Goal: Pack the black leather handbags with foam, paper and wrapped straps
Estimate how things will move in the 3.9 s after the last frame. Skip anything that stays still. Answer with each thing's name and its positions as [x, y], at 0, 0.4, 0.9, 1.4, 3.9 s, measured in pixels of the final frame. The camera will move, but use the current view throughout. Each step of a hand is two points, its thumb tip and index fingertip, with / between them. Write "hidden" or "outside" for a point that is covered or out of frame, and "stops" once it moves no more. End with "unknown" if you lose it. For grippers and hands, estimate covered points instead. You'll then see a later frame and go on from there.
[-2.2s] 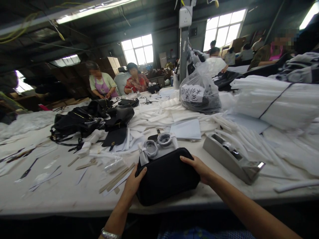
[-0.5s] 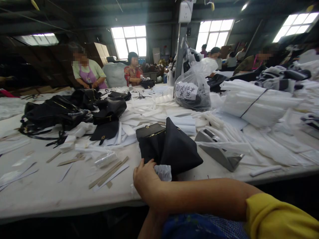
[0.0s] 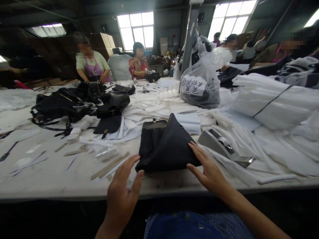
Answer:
black leather handbag: [165, 146] [170, 158] [167, 158] [159, 148] [181, 157]
left hand: [139, 173]/[136, 159] [146, 180]/[150, 176] [145, 174]/[140, 166] [150, 181]/[138, 168] unknown
right hand: [189, 163]/[190, 144] [201, 185]/[198, 167] [157, 138]/[153, 130] [146, 134]/[140, 130] [200, 178]/[202, 159]

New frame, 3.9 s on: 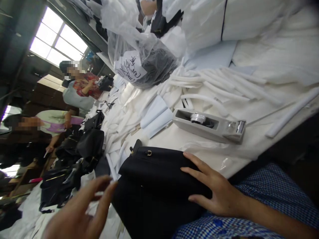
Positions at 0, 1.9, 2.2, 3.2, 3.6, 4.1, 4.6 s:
black leather handbag: [157, 191] [149, 185] [153, 180] [160, 184] [139, 188] [141, 204] [134, 202]
right hand: [193, 196]/[183, 169] [193, 193]/[183, 190] [195, 193]/[187, 189] [185, 184]/[169, 168] [180, 183]/[163, 172] [165, 187]/[158, 177] [161, 180]/[165, 173]

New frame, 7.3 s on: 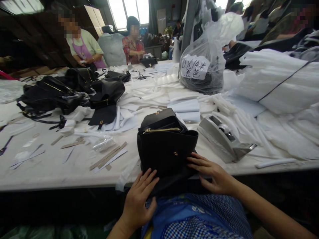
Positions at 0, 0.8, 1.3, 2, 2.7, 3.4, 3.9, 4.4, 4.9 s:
left hand: [151, 195]/[159, 179] [171, 164]/[171, 148] [174, 165]/[169, 145] [168, 152]/[164, 138] [168, 152]/[157, 136] [166, 148]/[157, 135] [164, 148]/[155, 134] [165, 149]/[160, 134] [165, 148]/[159, 134]
right hand: [202, 174]/[188, 166] [181, 149]/[183, 147] [176, 140]/[181, 129] [176, 126]/[179, 128] [171, 127]/[170, 118] [164, 139]/[160, 126] [163, 140]/[160, 127] [168, 132]/[164, 126] [184, 115]/[185, 112]

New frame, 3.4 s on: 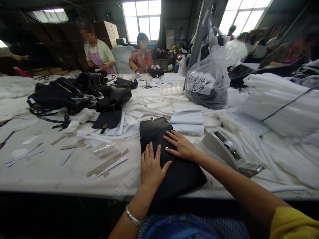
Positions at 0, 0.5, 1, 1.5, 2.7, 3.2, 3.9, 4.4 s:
right hand: [167, 150]/[164, 136] [167, 152]/[164, 137] [173, 144]/[168, 137] [189, 127]/[190, 124] [189, 116]/[190, 118] [189, 125]/[189, 123] [192, 121]/[193, 119] [191, 117]/[192, 115]

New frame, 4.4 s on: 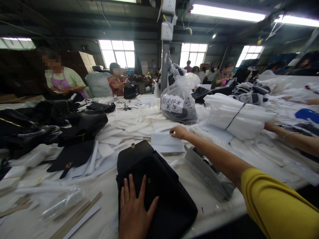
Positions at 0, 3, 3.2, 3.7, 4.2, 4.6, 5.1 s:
white tissue paper sheet: [166, 141] [149, 194] [152, 192] [154, 198] [155, 197] [154, 197] [154, 201]
right hand: [171, 136]/[171, 133] [155, 210]/[145, 188] [156, 209]/[146, 186] [157, 210]/[147, 187] [162, 212]/[156, 181] [159, 214]/[151, 185] [159, 218]/[150, 186]

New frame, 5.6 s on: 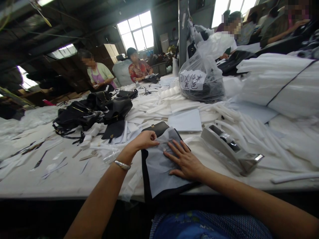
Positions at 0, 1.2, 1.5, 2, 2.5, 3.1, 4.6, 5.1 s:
black leather handbag: [167, 161] [167, 161] [167, 161] [167, 161] [167, 161] [167, 161] [166, 148] [166, 143]
white tissue paper sheet: [167, 163] [166, 163] [165, 163] [167, 165] [165, 160] [161, 147] [163, 144] [162, 141]
left hand: [158, 143]/[155, 140] [171, 171]/[166, 148] [170, 170]/[166, 148] [170, 170]/[164, 148] [169, 167]/[165, 148] [158, 145]/[157, 139] [159, 149]/[161, 140] [160, 146]/[161, 139]
right hand: [170, 174]/[164, 153] [180, 181]/[170, 157] [180, 159]/[171, 149] [175, 165]/[170, 146] [175, 164]/[170, 146] [174, 149]/[166, 139] [167, 114]/[165, 116] [147, 122]/[145, 120]

